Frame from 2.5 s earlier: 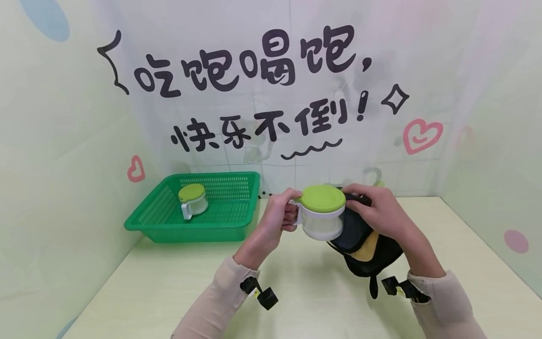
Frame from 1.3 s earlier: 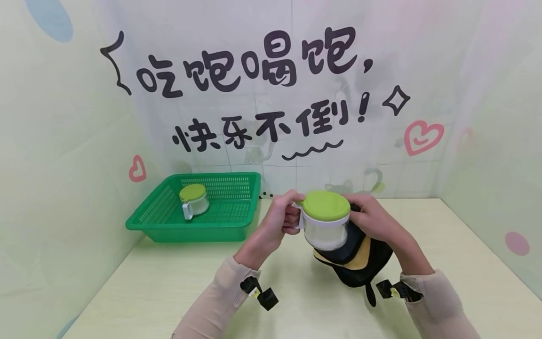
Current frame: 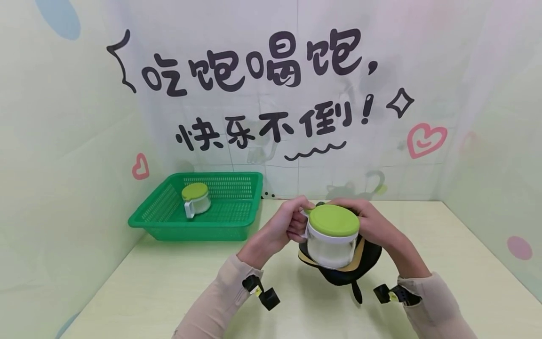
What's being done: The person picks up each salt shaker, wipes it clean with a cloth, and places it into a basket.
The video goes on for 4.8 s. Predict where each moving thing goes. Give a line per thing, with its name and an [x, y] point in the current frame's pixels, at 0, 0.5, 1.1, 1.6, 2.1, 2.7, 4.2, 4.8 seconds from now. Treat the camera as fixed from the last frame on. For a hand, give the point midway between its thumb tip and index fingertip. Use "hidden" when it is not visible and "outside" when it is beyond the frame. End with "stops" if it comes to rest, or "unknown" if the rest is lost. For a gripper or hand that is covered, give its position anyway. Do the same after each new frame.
glass salt shaker with green lid: [332, 235] [333, 237] [332, 238] [333, 238] [329, 230] [324, 225] [321, 215] [318, 211]
navy, yellow and black cloth: [356, 258] [357, 265] [356, 264] [357, 260] [360, 253] [373, 249] [368, 243] [372, 245]
left hand: [295, 213] [296, 214] [295, 214] [295, 214] [292, 209] [287, 205] [283, 200] [281, 199]
right hand: [320, 213] [323, 225] [321, 223] [320, 218] [328, 212] [345, 211] stops

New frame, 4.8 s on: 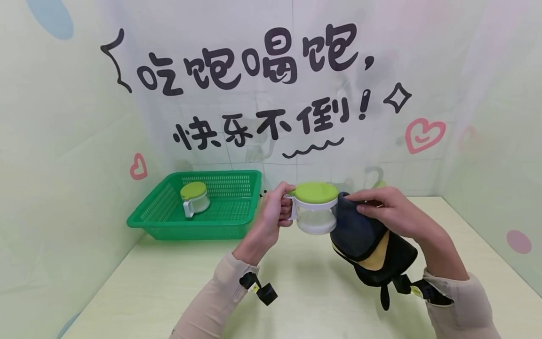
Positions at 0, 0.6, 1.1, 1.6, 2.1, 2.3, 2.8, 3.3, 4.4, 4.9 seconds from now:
glass salt shaker with green lid: [316, 208] [315, 205] [315, 206] [316, 204] [321, 194] [323, 193] [316, 194] [311, 193] [292, 191] [251, 182]
navy, yellow and black cloth: [370, 242] [371, 243] [369, 248] [365, 250] [349, 252] [342, 250] [341, 249] [377, 229] [375, 225] [374, 223]
left hand: [279, 197] [280, 197] [280, 197] [283, 197] [292, 197] [295, 198] [287, 196] [278, 191] [261, 193] [225, 179]
right hand: [342, 204] [342, 206] [337, 209] [333, 209] [321, 209] [313, 211] [321, 207] [360, 191] [371, 188] [370, 189]

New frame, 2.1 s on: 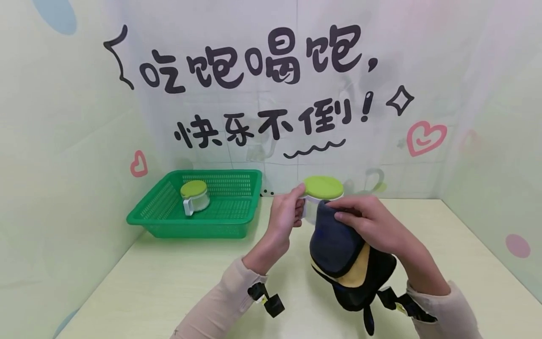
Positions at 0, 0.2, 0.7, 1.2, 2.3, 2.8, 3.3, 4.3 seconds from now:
glass salt shaker with green lid: [322, 196] [324, 194] [317, 196] [312, 194] [292, 192] [251, 181] [231, 184] hidden
navy, yellow and black cloth: [349, 254] [342, 252] [341, 251] [377, 232] [375, 227] [374, 226] [373, 226] hidden
left hand: [292, 198] [295, 199] [288, 197] [279, 192] [261, 193] [226, 178] [211, 174] unknown
right hand: [321, 211] [314, 213] [321, 209] [361, 193] [372, 190] [371, 191] [368, 192] unknown

